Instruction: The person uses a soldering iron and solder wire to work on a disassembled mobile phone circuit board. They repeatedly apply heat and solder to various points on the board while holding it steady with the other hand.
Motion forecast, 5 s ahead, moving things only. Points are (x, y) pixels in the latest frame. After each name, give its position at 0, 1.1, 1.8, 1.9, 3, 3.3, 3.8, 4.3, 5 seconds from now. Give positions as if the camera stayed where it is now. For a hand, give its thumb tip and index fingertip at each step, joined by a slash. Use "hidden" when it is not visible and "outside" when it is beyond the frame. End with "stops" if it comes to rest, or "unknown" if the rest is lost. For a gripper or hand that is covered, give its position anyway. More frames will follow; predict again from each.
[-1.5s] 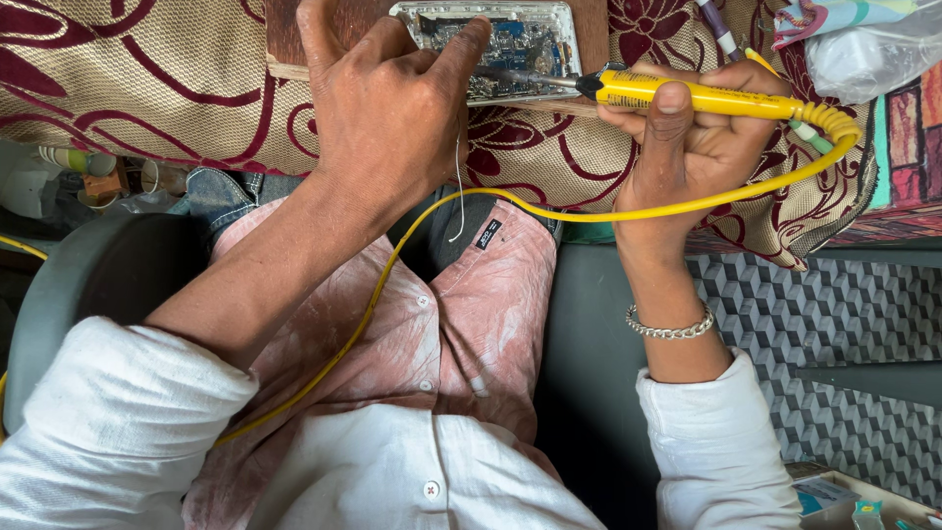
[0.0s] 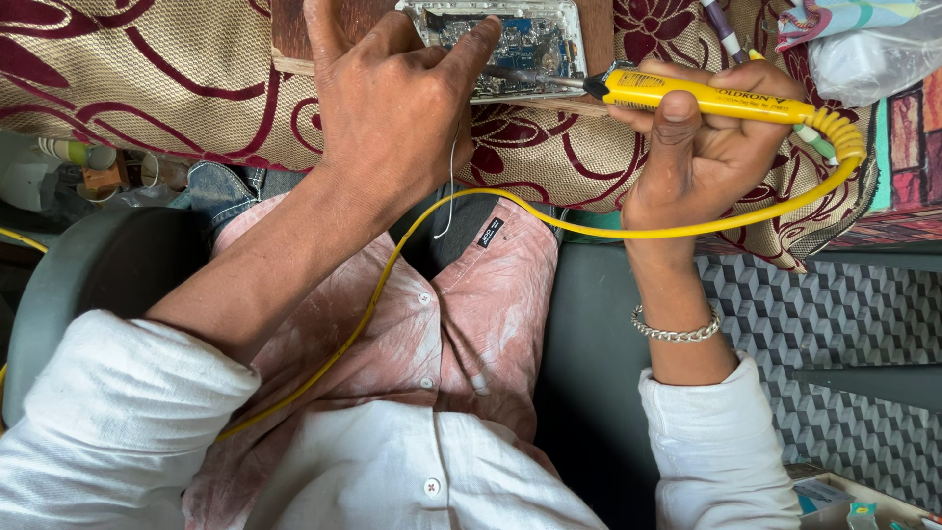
thin solder wire: (452, 162) (450, 156) (443, 158) (433, 154) (334, 55) (352, 40) (362, 61) (303, 44) (339, 53)
left hand: (435, 95)/(478, 25) (429, 92)/(471, 18) (435, 76)/(467, 27) (438, 65)/(463, 23) (408, 13)/outside (424, 4)/outside (429, 32)/outside outside (413, 15)/(392, 24)
right hand: (678, 104)/(726, 78) (680, 110)/(725, 83) (682, 104)/(724, 79) (688, 105)/(732, 81) (707, 90)/(729, 77) (706, 91)/(723, 83) (709, 95)/(728, 81) (724, 91)/(712, 87) (725, 89)/(710, 84)

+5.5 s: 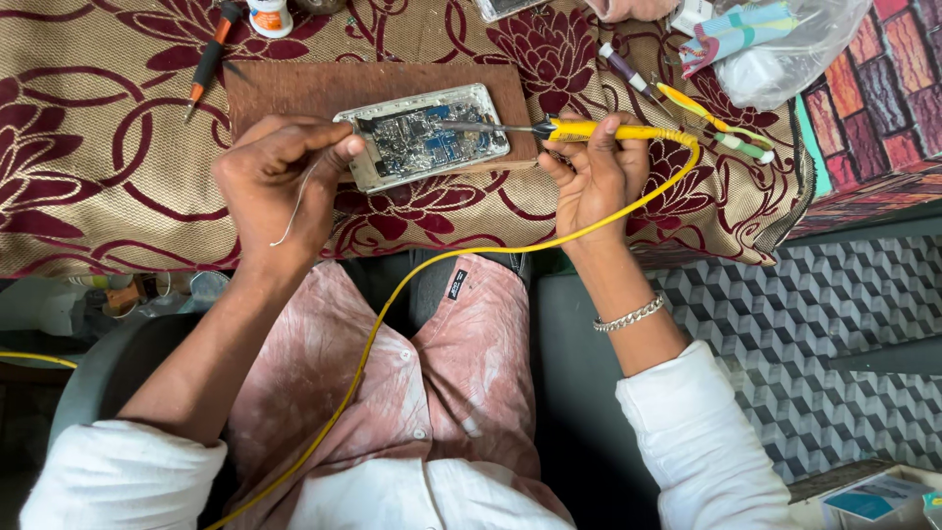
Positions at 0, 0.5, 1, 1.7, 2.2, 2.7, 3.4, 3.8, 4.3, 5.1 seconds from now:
yellow soldering iron: (586, 130) (573, 134) (561, 131) (565, 131) (564, 130) (564, 129) (564, 127) (560, 126) stops
thin solder wire: (311, 166) (320, 153) (325, 155) (330, 151) (334, 149) (337, 148) (335, 149) (333, 151) (334, 152) (340, 148)
left hand: (354, 138)/(349, 131) (360, 129)/(346, 115) stops
right hand: (611, 119)/(602, 116) (596, 120)/(597, 114) (582, 122)/(592, 110) (584, 123)/(594, 109) (585, 121)/(594, 107) (582, 121)/(593, 106) (582, 123)/(595, 103) (576, 124)/(598, 100) (572, 125)/(593, 111) (568, 136)/(593, 117)

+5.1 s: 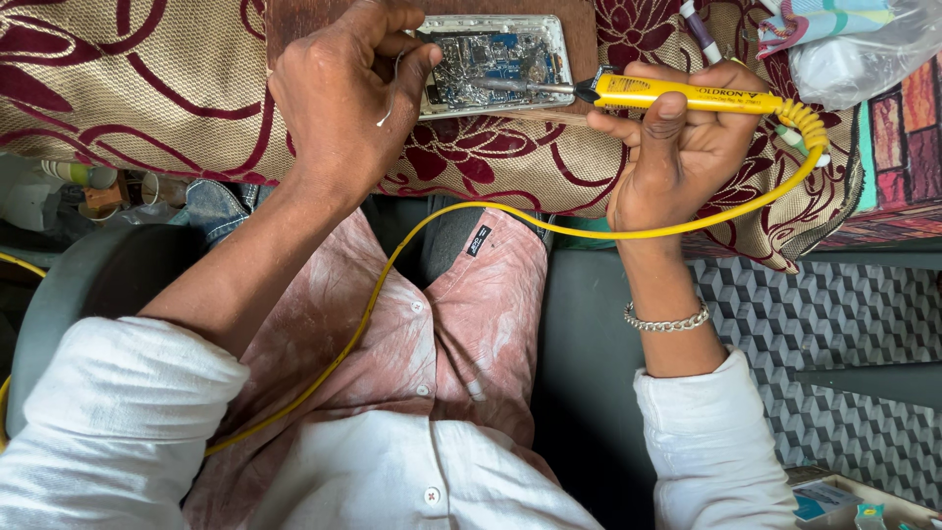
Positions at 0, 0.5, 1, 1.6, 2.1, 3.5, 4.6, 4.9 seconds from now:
thin solder wire: (396, 62) (412, 13) (409, 10) (398, 13) (395, 14) (216, 18) outside (205, 22)
left hand: (423, 51)/(413, 20) (426, 56)/(416, 14) (427, 54)/(416, 14) (427, 44)/(411, 11) (423, 44)/(405, 16) outside outside outside

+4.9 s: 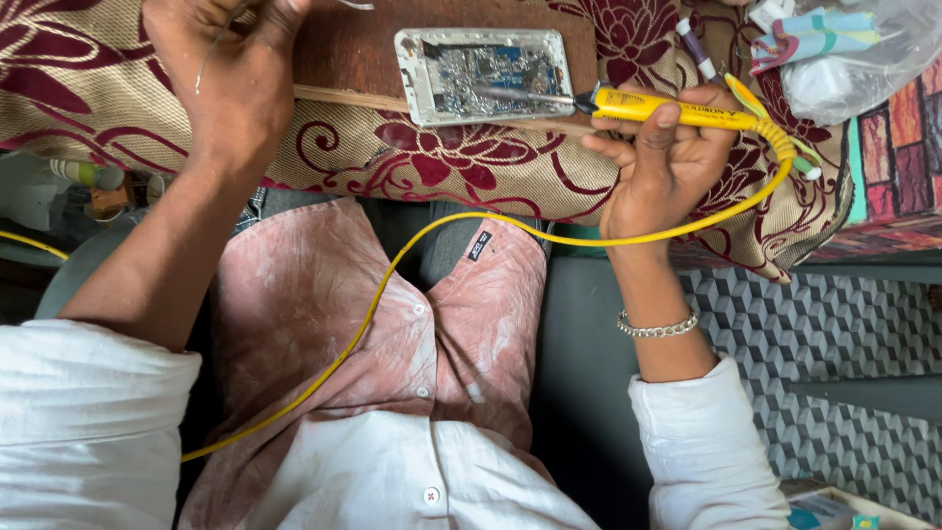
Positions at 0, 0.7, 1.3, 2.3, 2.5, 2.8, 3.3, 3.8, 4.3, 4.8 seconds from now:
yellow soldering iron: (643, 107) (643, 110) (646, 112) (643, 112) (643, 111) (642, 111) (642, 112) (641, 113) (629, 125) (638, 124)
thin solder wire: (218, 35) (216, 45) (228, 33) (227, 38) (227, 40) (225, 45) (232, 42) (234, 42) (230, 42) (241, 31)
left hand: outside/(309, 2) (305, 1)/(314, 3) (304, 12)/(312, 12) (306, 6)/(303, 19) (306, 6)/(304, 19) (309, 5)/(303, 26) (313, 5)/(308, 19) (313, 0)/(307, 21) (309, 7)/(303, 27) (311, 9)/(312, 18)
right hand: (669, 106)/(688, 90) (670, 103)/(684, 88) (678, 109)/(685, 97) (674, 110)/(687, 97) (669, 110)/(685, 98) (670, 111)/(686, 97) (668, 113)/(684, 98) (665, 114)/(680, 101) (661, 119)/(663, 113) (675, 117)/(673, 114)

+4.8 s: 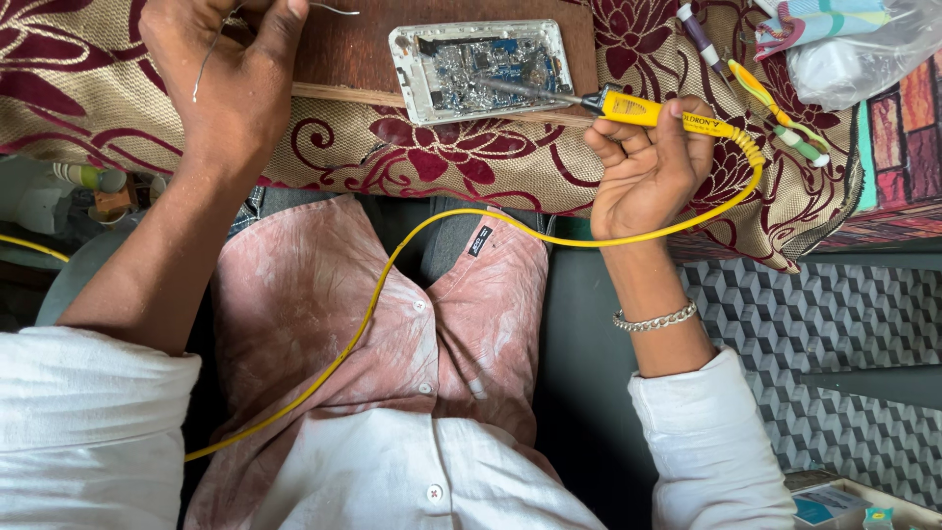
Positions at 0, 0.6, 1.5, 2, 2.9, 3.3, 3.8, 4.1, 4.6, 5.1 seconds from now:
yellow soldering iron: (640, 112) (638, 113) (633, 109) (645, 98) (636, 76) (635, 79) (643, 89) stops
thin solder wire: (225, 22) (235, 22) (223, 26) (277, 46) (285, 54) (287, 55) (290, 56) stops
left hand: outside/(299, 7) (301, 2)/outside outside (346, 16)/outside (340, 38)/(335, 19) (342, 35)/(339, 21) (339, 41)/(337, 26) (338, 46)/(338, 36) stops
right hand: (679, 104)/(677, 101) (677, 105)/(669, 100) (679, 105)/(645, 110) (689, 97)/(661, 99) (679, 74)/(668, 67) (678, 77)/(662, 75) (697, 85)/(674, 86) (690, 85)/(670, 83) (685, 84)/(669, 84) (683, 72)/(669, 78)

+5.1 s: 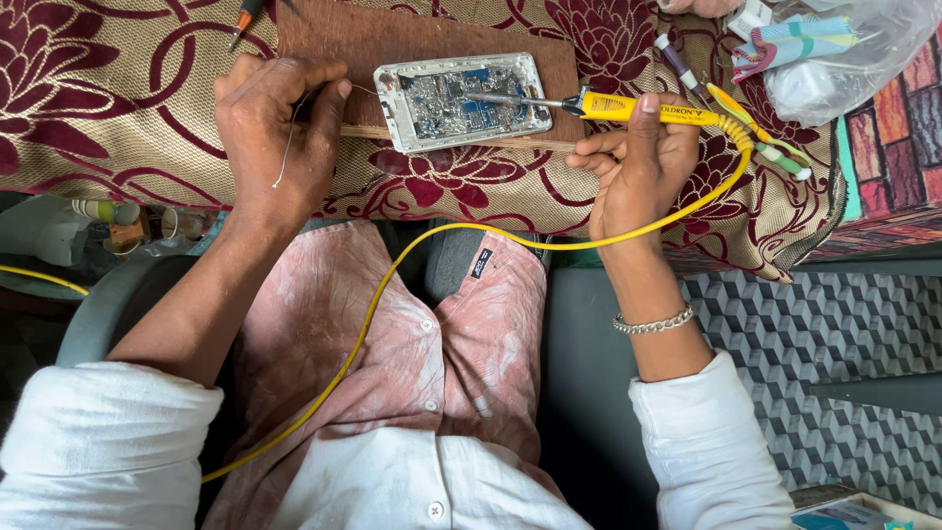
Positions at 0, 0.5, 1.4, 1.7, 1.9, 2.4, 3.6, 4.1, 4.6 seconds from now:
yellow soldering iron: (618, 107) (619, 107) (622, 112) (618, 113) (614, 114) (609, 126) (605, 132) (599, 137) (615, 176)
thin solder wire: (297, 107) (298, 106) (300, 108) (299, 110) (299, 110) (298, 112) (303, 113) (297, 122) (325, 209)
left hand: (338, 90)/(338, 82) (337, 90)/(337, 83) (337, 91)/(339, 86) (338, 91)/(341, 87) (338, 91)/(341, 88) (337, 90)/(339, 86) (340, 95)/(342, 88) (336, 101)/(337, 93) (365, 159)/(364, 143)
right hand: (654, 97)/(645, 102) (654, 95)/(644, 100) (653, 111)/(659, 95) (644, 110)/(656, 96) (639, 112)/(648, 108) (617, 129)/(639, 119) (614, 139)/(633, 126) (617, 144)/(628, 130) (632, 180)/(647, 166)

